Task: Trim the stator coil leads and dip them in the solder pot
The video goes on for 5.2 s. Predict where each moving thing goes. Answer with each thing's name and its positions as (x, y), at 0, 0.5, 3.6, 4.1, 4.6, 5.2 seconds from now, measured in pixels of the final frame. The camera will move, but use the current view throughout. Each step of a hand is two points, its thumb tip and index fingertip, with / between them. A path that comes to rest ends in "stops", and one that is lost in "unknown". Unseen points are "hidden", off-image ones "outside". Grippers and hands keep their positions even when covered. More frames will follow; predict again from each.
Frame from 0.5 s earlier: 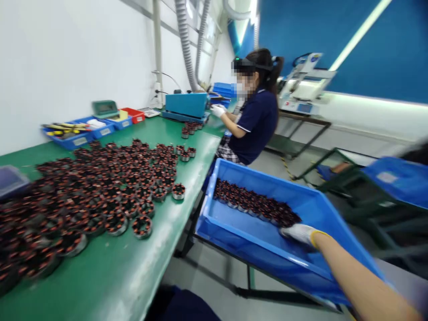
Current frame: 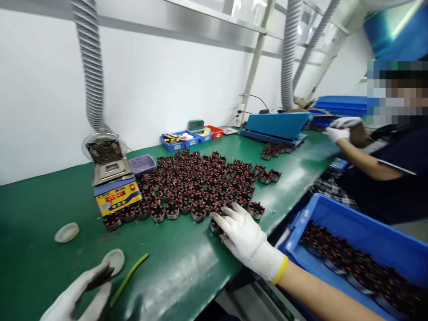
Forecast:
black stator with copper coils: (218, 226) (148, 273) (153, 272) (149, 269) (155, 261) (160, 256)
right hand: (226, 233)/(213, 216) (129, 294)/(100, 285) (130, 271)/(116, 258) (129, 267)/(117, 253) (137, 263)/(118, 254) (140, 263)/(123, 252)

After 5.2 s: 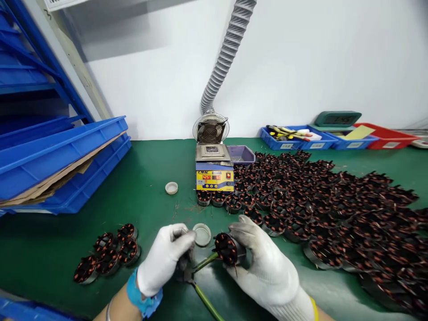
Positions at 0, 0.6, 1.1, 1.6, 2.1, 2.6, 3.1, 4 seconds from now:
black stator with copper coils: (229, 249) (213, 231) (213, 222) (208, 215) (203, 133) (210, 133) (237, 156) (247, 252)
left hand: (200, 233)/(189, 249) (170, 207)/(172, 221) (160, 207)/(165, 220) (148, 211)/(158, 219) (172, 212)/(173, 212) unknown
right hand: (239, 256)/(230, 236) (221, 241)/(213, 226) (223, 227)/(209, 213) (212, 218)/(205, 218) (210, 141)/(205, 139) (206, 134)/(216, 135) (232, 162)/(235, 152) (259, 226)/(242, 204)

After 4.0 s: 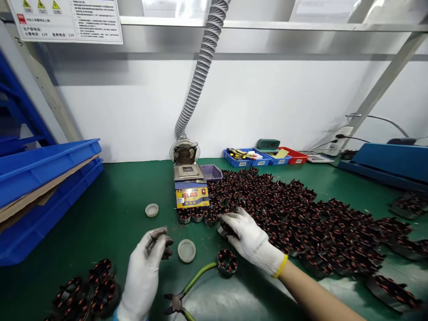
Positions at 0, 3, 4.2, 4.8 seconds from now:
black stator with copper coils: (226, 228) (184, 252) (195, 235) (194, 236)
left hand: (167, 232)/(164, 231) (201, 270)/(189, 264) (166, 236)/(165, 249) (169, 237)/(168, 248)
right hand: (233, 235)/(218, 217) (200, 247)/(180, 232) (202, 241)/(195, 232) (201, 235)/(196, 232)

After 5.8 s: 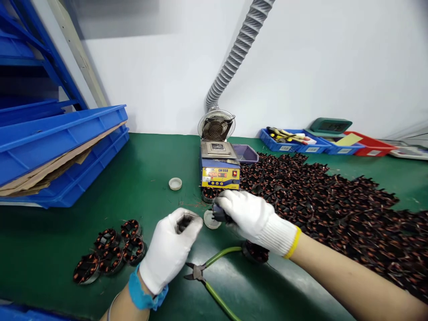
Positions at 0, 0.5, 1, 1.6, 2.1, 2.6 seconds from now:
black stator with copper coils: (221, 211) (215, 209) (217, 125) (218, 130) (224, 128) (250, 135)
left hand: (201, 217)/(200, 226) (200, 219)/(200, 225) (205, 234)/(205, 225) (205, 238)/(205, 224) (206, 235)/(206, 225) (204, 231)/(205, 224)
right hand: (228, 211)/(222, 207) (213, 210)/(216, 214) (226, 129)/(218, 128) (215, 139)/(222, 130) (218, 139)/(226, 129) (239, 142)/(246, 133)

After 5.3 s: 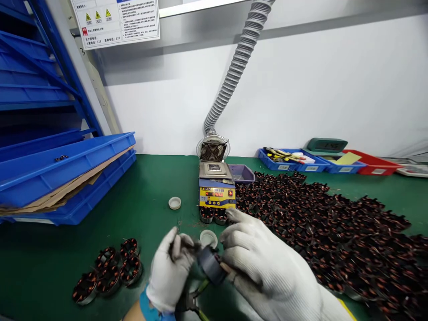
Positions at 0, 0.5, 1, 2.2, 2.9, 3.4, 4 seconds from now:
black stator with copper coils: (211, 265) (206, 259) (213, 249) (219, 228) (218, 225) (211, 224) (218, 219)
left hand: (191, 236)/(193, 235) (220, 263)/(218, 261) (211, 273)/(209, 267) (187, 228)/(187, 239) (187, 229)/(188, 239) (186, 231)/(188, 239) (188, 233)/(189, 241)
right hand: (234, 262)/(226, 274) (235, 233)/(243, 249) (230, 256)/(203, 233) (223, 225)/(218, 228) (223, 221)/(216, 222) (213, 219)/(212, 222) (213, 213)/(218, 215)

